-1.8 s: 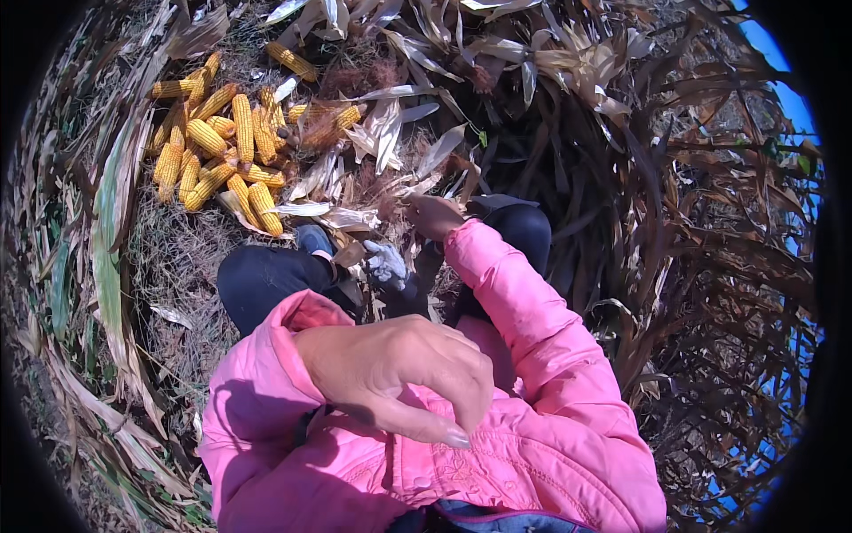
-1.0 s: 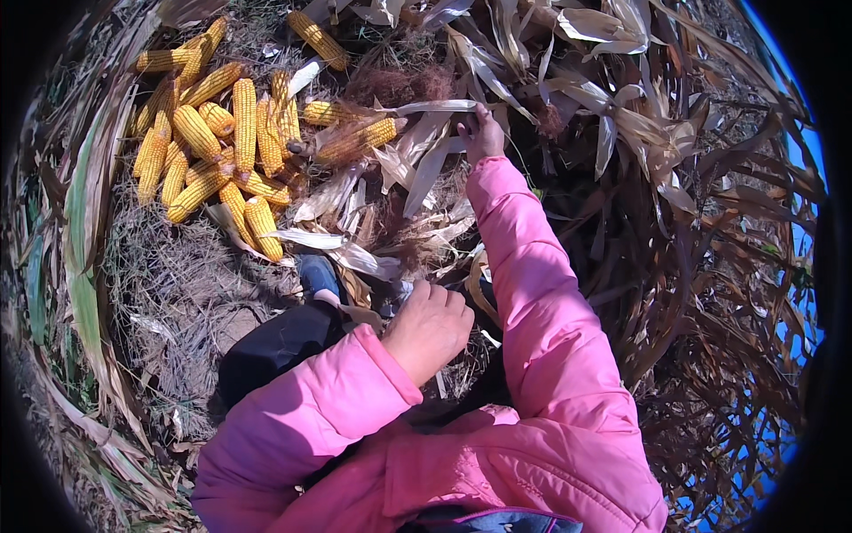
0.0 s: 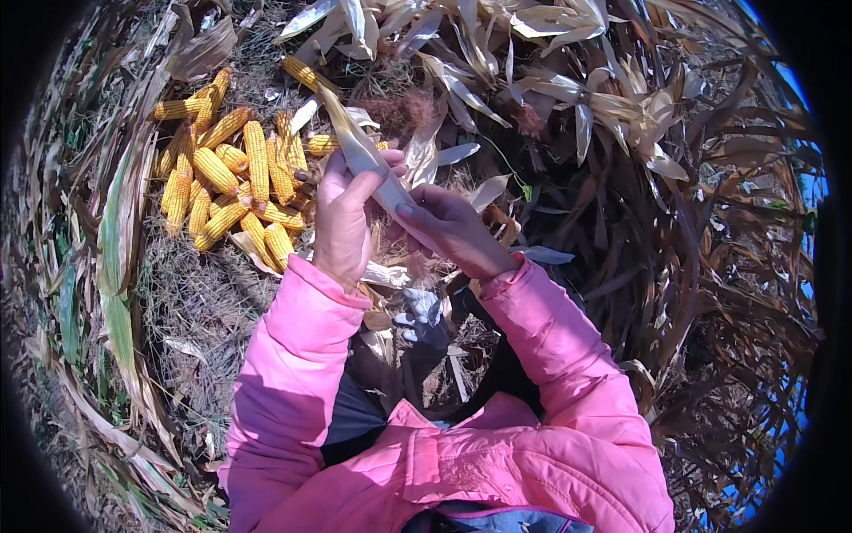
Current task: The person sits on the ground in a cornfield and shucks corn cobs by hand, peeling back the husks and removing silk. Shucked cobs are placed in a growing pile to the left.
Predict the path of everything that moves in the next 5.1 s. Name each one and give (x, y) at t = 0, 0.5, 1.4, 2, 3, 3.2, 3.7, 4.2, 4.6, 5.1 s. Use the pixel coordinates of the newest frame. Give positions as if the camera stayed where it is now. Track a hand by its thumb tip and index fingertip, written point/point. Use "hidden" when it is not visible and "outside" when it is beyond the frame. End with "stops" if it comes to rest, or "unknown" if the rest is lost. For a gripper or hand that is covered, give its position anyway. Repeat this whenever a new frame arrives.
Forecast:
narrow pale corn husk leaf: (370, 163) (347, 160) (362, 142) (368, 170) (368, 170) (368, 170) (368, 170) hidden hidden hidden
wide white ribbed corn husk: hidden hidden hidden (462, 105) (457, 101) (462, 90) (427, 99) (358, 152) (355, 163) (348, 150)
left hand: (376, 165)/(374, 140) (383, 176)/(378, 145) (389, 181)/(382, 144) (463, 397)/(487, 382) (444, 304)/(468, 269) (447, 287)/(464, 259) (429, 200)/(416, 184) (379, 164)/(398, 169) (380, 179)/(386, 172) (354, 169)/(347, 163)
right hand: (402, 205)/(395, 211) (396, 206)/(385, 197) (405, 206)/(408, 168) (454, 135)/(451, 124) (454, 130)/(460, 130) (454, 125)/(453, 129) (462, 166)/(455, 152) (433, 185)/(455, 141) (412, 189)/(404, 172) (394, 198)/(376, 188)

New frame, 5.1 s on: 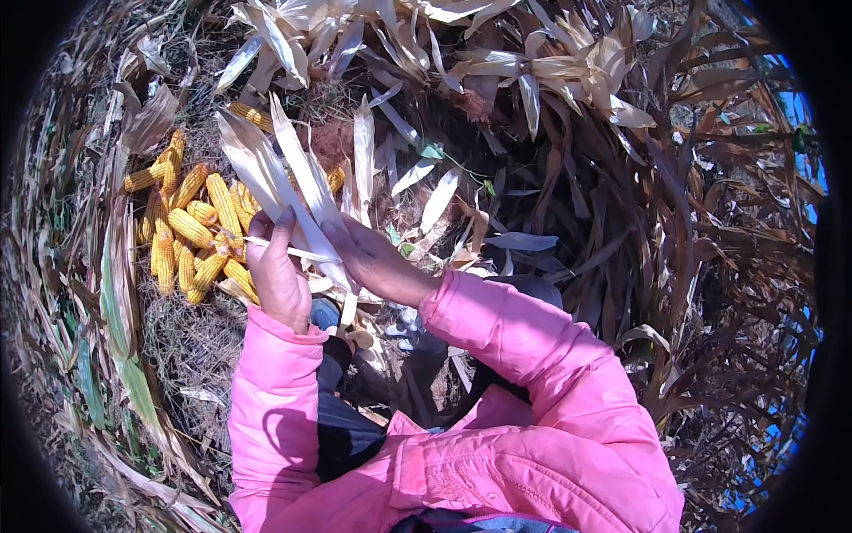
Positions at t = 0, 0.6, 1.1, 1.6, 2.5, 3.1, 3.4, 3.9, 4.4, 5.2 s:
wide white ribbed corn husk: (277, 193) (319, 192) (328, 169) (306, 172) (207, 203) (231, 162) (241, 144) stops
thin white husk strip: hidden (367, 151) (388, 146) (369, 162) (326, 218) (360, 203) (374, 230) stops
tan-tipped corn husk leaf: hidden hidden hidden hidden hidden hidden (254, 77) (254, 77) (254, 77) (238, 196)
left hand: (285, 211)/(280, 206) (294, 211)/(287, 202) (311, 216)/(307, 205) (295, 218)/(290, 192) (212, 217)/(215, 201) (211, 206)/(209, 182) (345, 508)/(344, 490) (306, 466)/(308, 459) (267, 301)/(272, 292) (247, 219)/(245, 206)
right hand: (323, 230)/(313, 221) (334, 224)/(325, 222) (347, 207)/(336, 210) (361, 201)/(342, 203) (355, 250)/(359, 243) (391, 207)/(389, 177) (378, 240)/(378, 214) (350, 192)/(346, 175) (281, 85)/(288, 69) (338, 280)/(311, 238)

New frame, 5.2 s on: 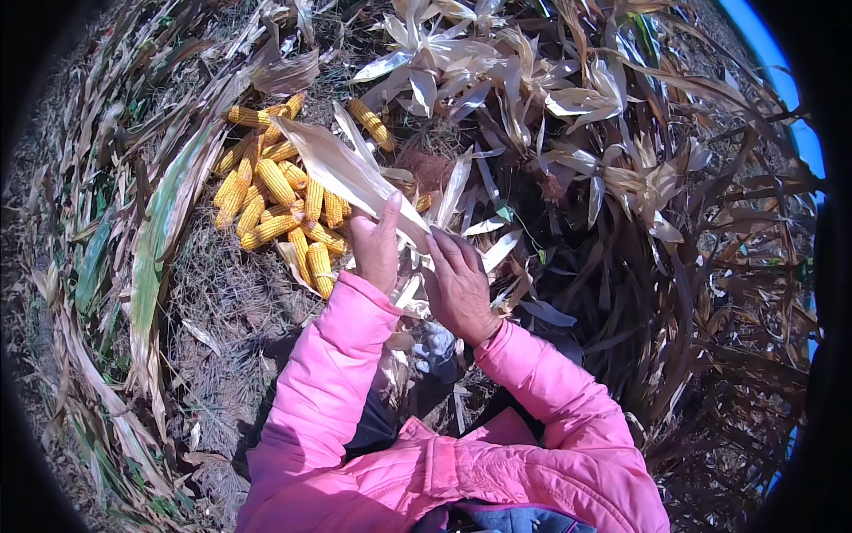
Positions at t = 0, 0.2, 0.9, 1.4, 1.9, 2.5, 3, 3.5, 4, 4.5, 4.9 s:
tan-tipped corn husk leaf: (353, 177) (420, 183) (443, 216) (445, 220) (449, 234) (535, 203) (433, 231) (432, 213) (459, 200) (463, 232) (468, 235)
left hand: (396, 195)/(389, 185) (434, 205)/(439, 207) (464, 218)/(459, 207) (461, 223)/(459, 217) (468, 229)/(468, 220) (384, 177)/(389, 183) (440, 200)/(449, 204) (455, 211)/(460, 225) (379, 151)/(373, 154) (359, 113)/(357, 105) (351, 99)/(350, 95)
right hand: (432, 275)/(432, 233) (453, 249)/(467, 232) (473, 228)/(465, 226) (465, 234)/(463, 228) (469, 233)/(464, 229) (538, 200)/(533, 203) (451, 245)/(457, 237) (459, 234)/(449, 224) (481, 225)/(483, 227) (483, 246)/(483, 239) (485, 253)/(485, 241)

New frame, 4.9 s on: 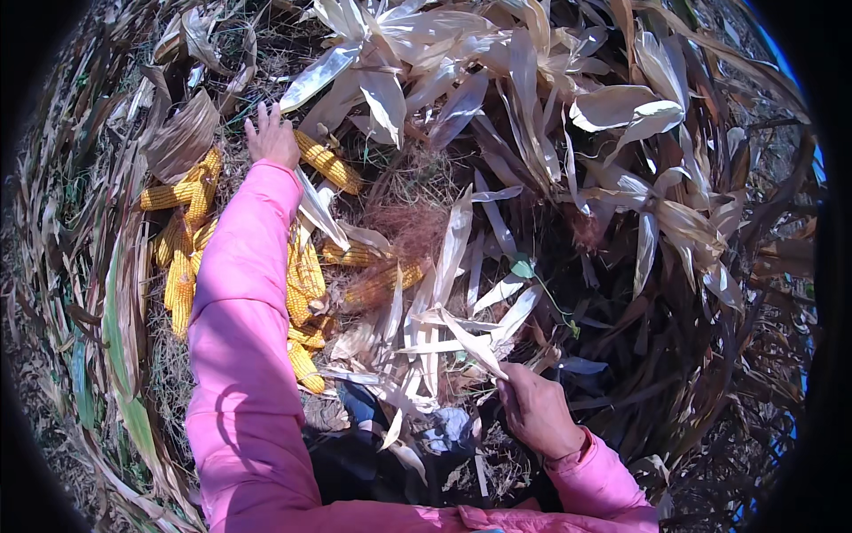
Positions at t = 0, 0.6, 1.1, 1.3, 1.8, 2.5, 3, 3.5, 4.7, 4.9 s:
tan-tipped corn husk leaf: (477, 346) (536, 357) (531, 429) (569, 361) (538, 360) (511, 367) (568, 323) (604, 274) (458, 390) (444, 415)
splayed cluster of corn husks: (369, 53) (372, 93) (555, 452) (503, 396) (491, 400) (493, 413) (496, 409) (522, 373) (576, 254) (576, 254)
long white husk strip: hidden hidden hidden (536, 404) (488, 394) (440, 364) (460, 429) (436, 489) (430, 433) (415, 432)
left hand: (286, 135)/(284, 127) (313, 220)/(338, 210) outside (518, 495)/(483, 430) (497, 443)/(495, 401) (466, 412)/(463, 389) (452, 450)/(472, 436) (435, 476)/(459, 503) (458, 443)/(460, 409) (441, 445)/(456, 425)
right hand: (502, 389)/(502, 371) (511, 389)/(524, 359) (518, 440)/(532, 434) (519, 432)/(528, 403) (502, 416)/(497, 383) (485, 420)/(481, 397) (531, 368)/(521, 349) (564, 303)/(561, 293) (480, 421)/(476, 406) (462, 433)/(462, 419)

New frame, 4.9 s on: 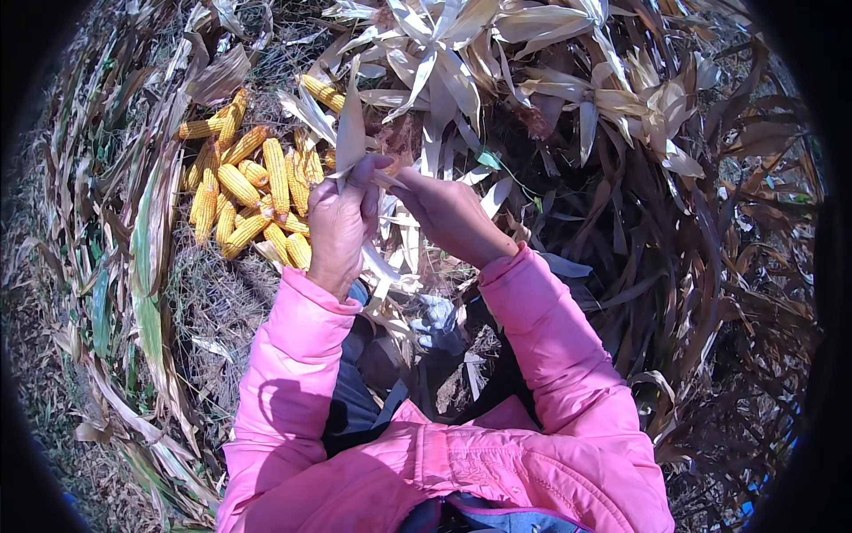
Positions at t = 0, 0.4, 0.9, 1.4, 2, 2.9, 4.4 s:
tan-tipped corn husk leaf: (383, 177) (376, 182) (400, 144) (412, 135) (410, 140) (437, 137) (438, 133)
long white husk strip: (351, 153) (339, 153) (393, 218) (383, 225) (410, 238) (411, 231) (416, 229)
left hand: (368, 161)/(384, 163) (352, 160)/(373, 164) (390, 182)/(417, 209) (394, 430)/(427, 410) (412, 529)/(408, 530) (346, 306)/(507, 307) (387, 488)/(388, 471)
right hand: (399, 197)/(399, 187) (391, 197)/(395, 206) (420, 163)/(394, 180) (421, 151)/(410, 168) (421, 155)/(408, 167) (436, 152)/(419, 165) (437, 151)/(420, 163)

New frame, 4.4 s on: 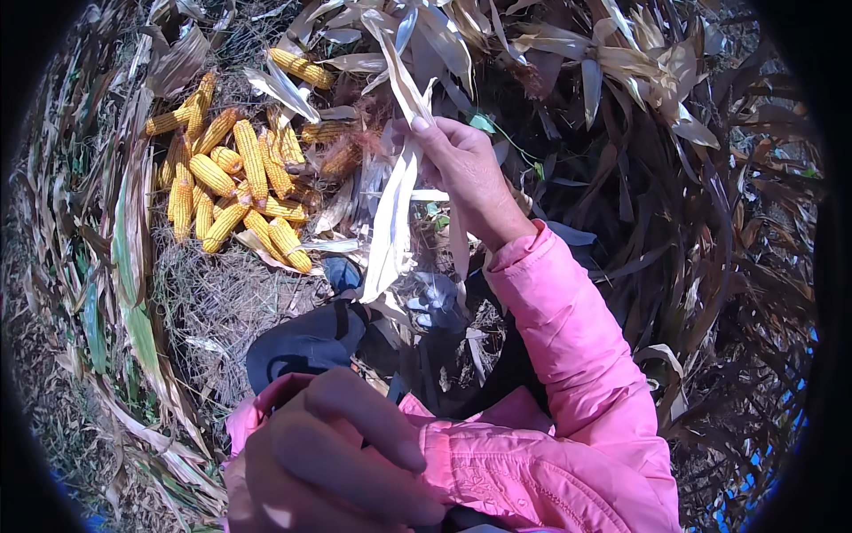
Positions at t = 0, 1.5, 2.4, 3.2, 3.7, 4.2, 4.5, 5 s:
tan-tipped corn husk leaf: (410, 96) (326, 148) (345, 163) (332, 147) (343, 144) (402, 166) (398, 166) (358, 153)
long white husk strip: (394, 213) (338, 200) (353, 233) (360, 249) (345, 243) (386, 248) (378, 245) (360, 242)
left hand: outside (323, 143)/(351, 134) (344, 168)/(374, 198) (358, 155)/(377, 169) (331, 150)/(364, 145) (390, 205)/(404, 179) (386, 208)/(404, 175) (369, 163)/(379, 144)
right hand: (411, 119)/(392, 134) (368, 173)/(368, 156) (377, 165)/(363, 162) (378, 167)/(374, 145) (378, 152)/(371, 140) (399, 131)/(416, 149) (400, 141)/(412, 183) (394, 134)/(397, 154)

